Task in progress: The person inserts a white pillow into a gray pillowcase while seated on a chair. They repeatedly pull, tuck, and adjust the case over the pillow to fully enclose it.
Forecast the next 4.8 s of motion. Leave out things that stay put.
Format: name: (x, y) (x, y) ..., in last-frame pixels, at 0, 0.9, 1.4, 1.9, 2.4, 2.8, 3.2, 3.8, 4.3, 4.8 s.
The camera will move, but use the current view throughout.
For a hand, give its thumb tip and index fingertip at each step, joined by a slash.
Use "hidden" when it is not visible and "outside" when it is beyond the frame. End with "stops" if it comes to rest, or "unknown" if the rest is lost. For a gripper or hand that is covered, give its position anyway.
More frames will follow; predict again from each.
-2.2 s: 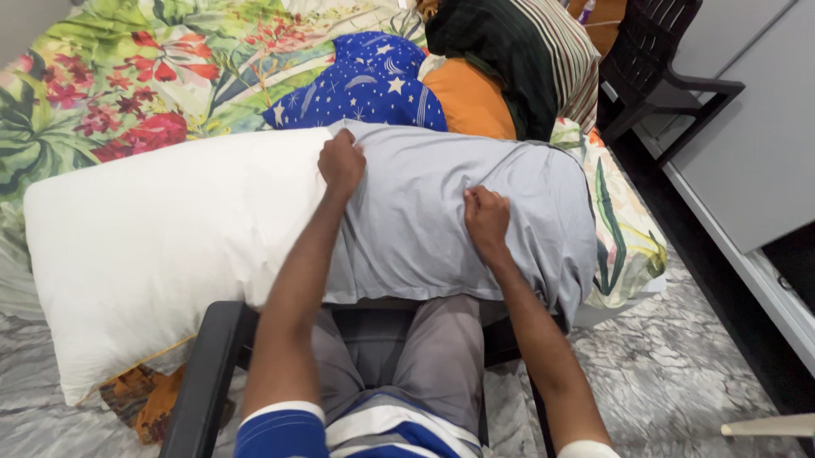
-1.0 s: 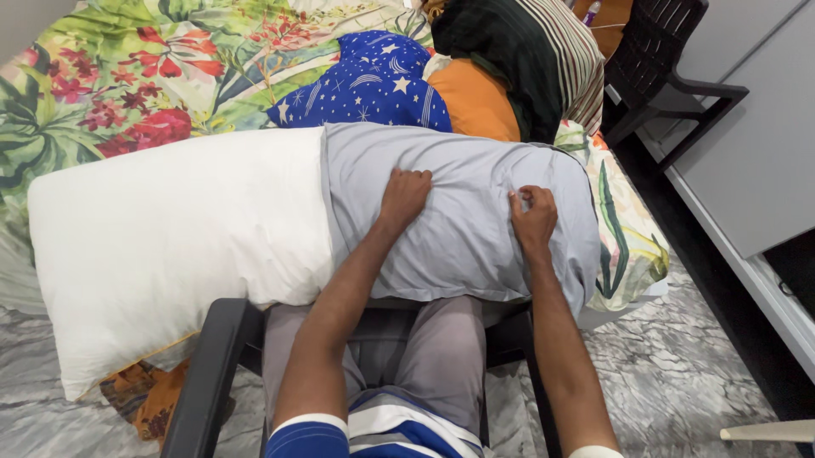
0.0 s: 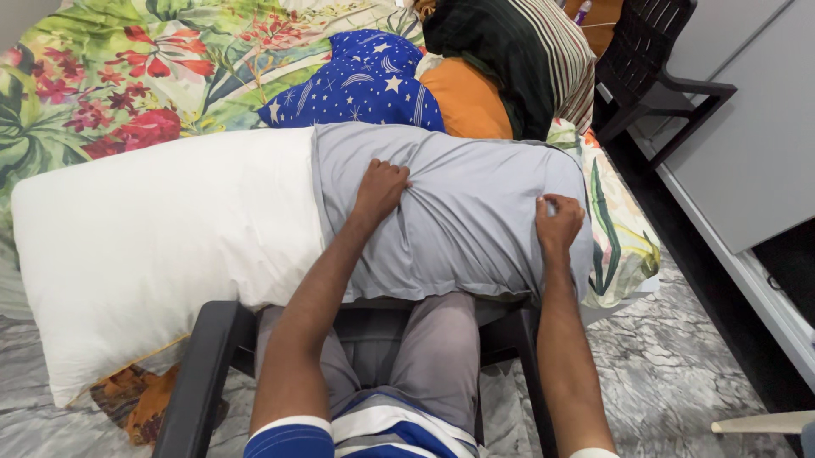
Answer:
long white pillow: (181, 244) (184, 241) (181, 240) (174, 247) (172, 240) (163, 246) (160, 247) (164, 246) (175, 240) (173, 218)
gray pillowcase: (448, 214) (451, 215) (451, 212) (448, 215) (448, 215) (440, 216) (440, 220) (440, 219) (446, 214) (453, 184)
left hand: (412, 183)/(402, 180) (431, 177)/(427, 175) (438, 193)/(423, 167) (356, 184)/(335, 155) (341, 142)/(317, 147) (291, 129)/(280, 134) (309, 177)/(288, 174) (302, 279)/(284, 287) (367, 273)/(387, 244) (375, 200)/(375, 195)
right hand: (539, 200)/(546, 199) (552, 202)/(557, 204) (502, 206)/(524, 191) (540, 201)/(564, 200) (425, 222)/(439, 192) (421, 229)/(435, 199) (418, 225)/(433, 197) (415, 232)/(431, 202) (430, 263)/(450, 211) (450, 236)/(469, 223)

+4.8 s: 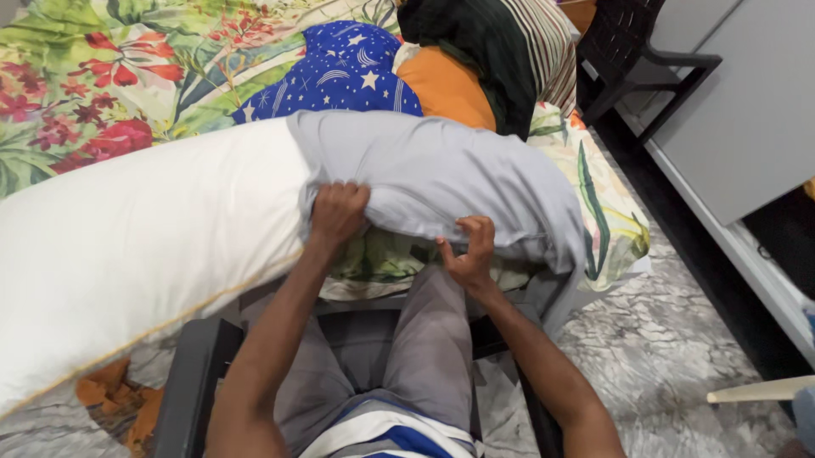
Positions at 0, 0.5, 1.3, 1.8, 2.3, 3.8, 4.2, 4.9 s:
long white pillow: (153, 235) (206, 261) (235, 276) (174, 241) (183, 228) (196, 299) (186, 303) (187, 315)
gray pillowcase: (439, 182) (568, 178) (601, 219) (494, 79) (459, 102) (490, 142) (476, 149) (458, 156)
left hand: (361, 202)/(361, 197) (474, 145)/(473, 132) (480, 256)/(477, 240) (338, 82)/(318, 59) (316, 177)/(260, 133) (349, 176)/(332, 157) (333, 181)/(299, 154) (319, 194)/(299, 153)
right hand: (439, 235)/(458, 221) (560, 199)/(568, 206) (603, 204)/(608, 204) (518, 57)/(520, 51) (359, 242)/(390, 207) (458, 257)/(461, 254) (429, 294)/(433, 290) (328, 190)/(327, 190)

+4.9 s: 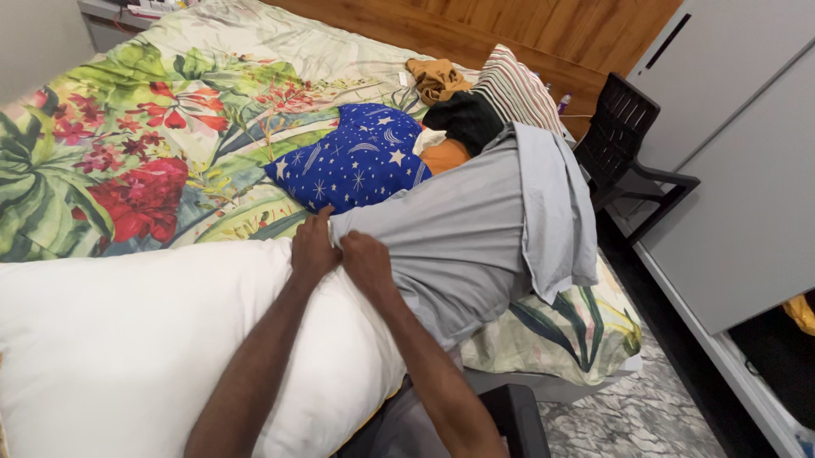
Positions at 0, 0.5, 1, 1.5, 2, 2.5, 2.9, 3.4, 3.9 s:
long white pillow: (191, 350) (205, 343) (177, 356) (159, 361) (163, 363) (166, 366) (167, 362) (161, 358) (183, 352)
gray pillowcase: (474, 232) (476, 233) (471, 250) (454, 258) (452, 259) (482, 257) (459, 261) stops
left hand: (340, 248)/(329, 209) (372, 255)/(375, 244) (320, 221)/(327, 216) (296, 203)/(305, 201) (306, 228)/(317, 226) (307, 231)/(318, 229) (309, 230)/(320, 224) (309, 222)/(317, 213) (408, 240)/(407, 220)
right hand: (350, 246)/(349, 245) (458, 340)/(465, 332) (419, 357)/(427, 342) (393, 363)/(393, 359) (506, 291)/(522, 288) (652, 201)/(653, 199) (452, 262)/(452, 251) (321, 259)/(321, 259) (498, 270)/(515, 266)

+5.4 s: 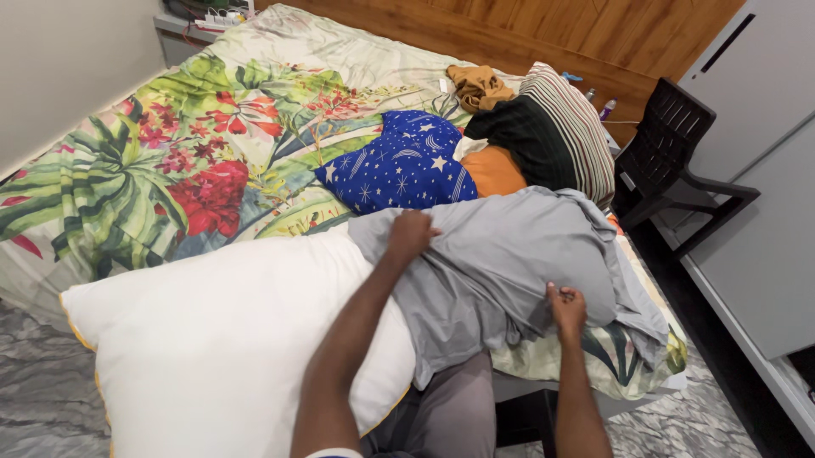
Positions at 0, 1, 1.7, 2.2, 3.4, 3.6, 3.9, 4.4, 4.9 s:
long white pillow: (242, 343) (232, 345) (248, 346) (244, 361) (238, 361) (230, 361) (238, 360) (205, 360) (202, 361)
left hand: (440, 235)/(424, 231) (428, 240)/(422, 240) (453, 217)/(452, 218) (440, 210)/(441, 210) (463, 219)/(460, 215) (462, 220)/(446, 206) (458, 225)/(451, 221) (423, 243)/(416, 242) (468, 223)/(463, 211)
right hand: (551, 280)/(561, 287) (549, 283)/(570, 285) (565, 294)/(553, 303) (525, 317)/(524, 323) (523, 265)/(517, 267) (502, 265)/(497, 271) (536, 261)/(537, 264) (547, 292)/(540, 296) (550, 291)/(567, 282)

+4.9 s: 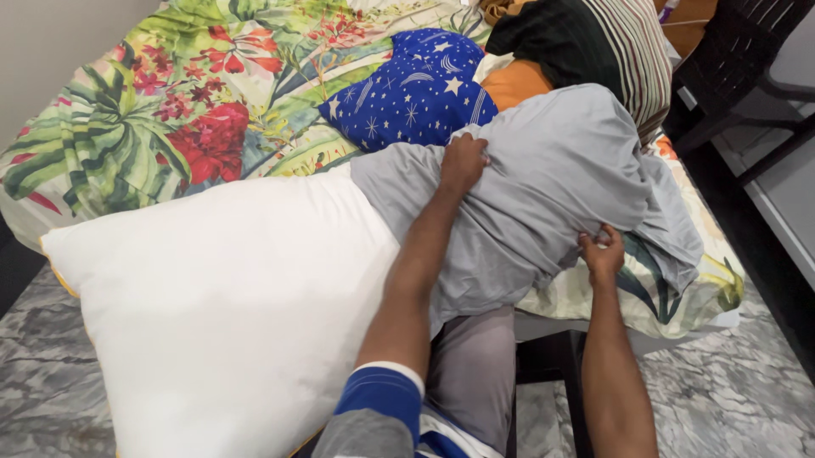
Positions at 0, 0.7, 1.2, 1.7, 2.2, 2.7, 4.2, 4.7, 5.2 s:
gray pillowcase: (522, 201) (520, 195) (522, 202) (513, 194) (514, 189) (506, 199) (503, 195) (505, 189) (506, 204)
left hand: (489, 162)/(485, 149) (465, 135)/(468, 134) (465, 153)/(446, 161) (459, 157)/(453, 163) (466, 153)/(461, 158) (495, 174)/(488, 178) (425, 167)/(413, 156) (534, 204)/(535, 202) (503, 181)/(491, 186)
right hand: (580, 235)/(601, 225) (572, 219)/(572, 215) (539, 283)/(533, 274) (541, 229)/(546, 223) (535, 234)/(543, 238) (520, 159)/(536, 149) (559, 189)/(567, 179) (574, 229)/(578, 221) (529, 247)/(525, 251)

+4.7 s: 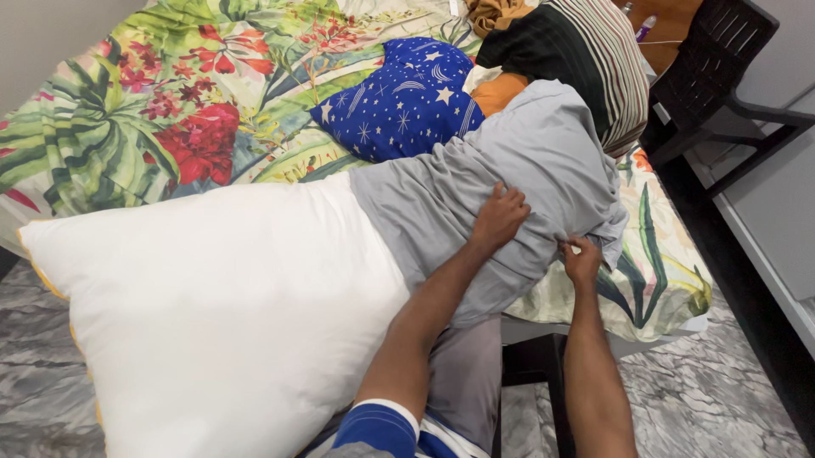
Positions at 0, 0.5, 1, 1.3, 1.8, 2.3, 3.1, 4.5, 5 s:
gray pillowcase: (494, 197) (496, 212) (494, 204) (490, 209) (494, 196) (492, 190) (498, 204) (500, 216) (495, 216)
left hand: (523, 213)/(524, 211) (494, 190)/(481, 194) (484, 213)/(462, 204) (538, 233)/(541, 199) (509, 240)/(509, 233) (491, 220)/(495, 209) (500, 246)/(501, 229) (521, 254)/(508, 243) (497, 225)/(489, 216)
right hand: (560, 238)/(563, 230) (516, 255)/(513, 259) (566, 235)/(575, 238) (564, 232)/(564, 238) (568, 223)/(563, 225) (533, 220)/(534, 228) (688, 247)/(673, 231) (556, 265)/(553, 262) (579, 223)/(590, 221)

